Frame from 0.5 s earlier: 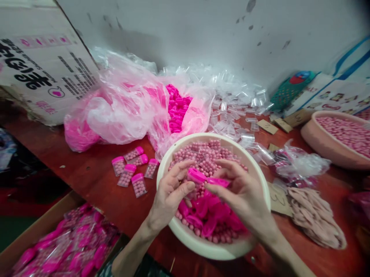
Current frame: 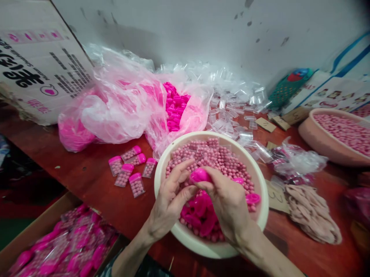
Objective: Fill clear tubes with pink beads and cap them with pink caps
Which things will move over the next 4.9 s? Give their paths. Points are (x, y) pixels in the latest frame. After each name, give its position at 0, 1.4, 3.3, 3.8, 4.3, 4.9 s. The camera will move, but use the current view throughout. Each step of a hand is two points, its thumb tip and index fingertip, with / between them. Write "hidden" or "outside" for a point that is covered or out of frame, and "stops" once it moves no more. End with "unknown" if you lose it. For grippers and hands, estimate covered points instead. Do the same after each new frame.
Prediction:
pink cap: (200, 175) (138, 167) hidden hidden hidden hidden
clear tube of pink beads: (195, 187) (136, 176) hidden hidden hidden hidden
left hand: (195, 184)/(194, 160) (141, 168)/(134, 162) unknown

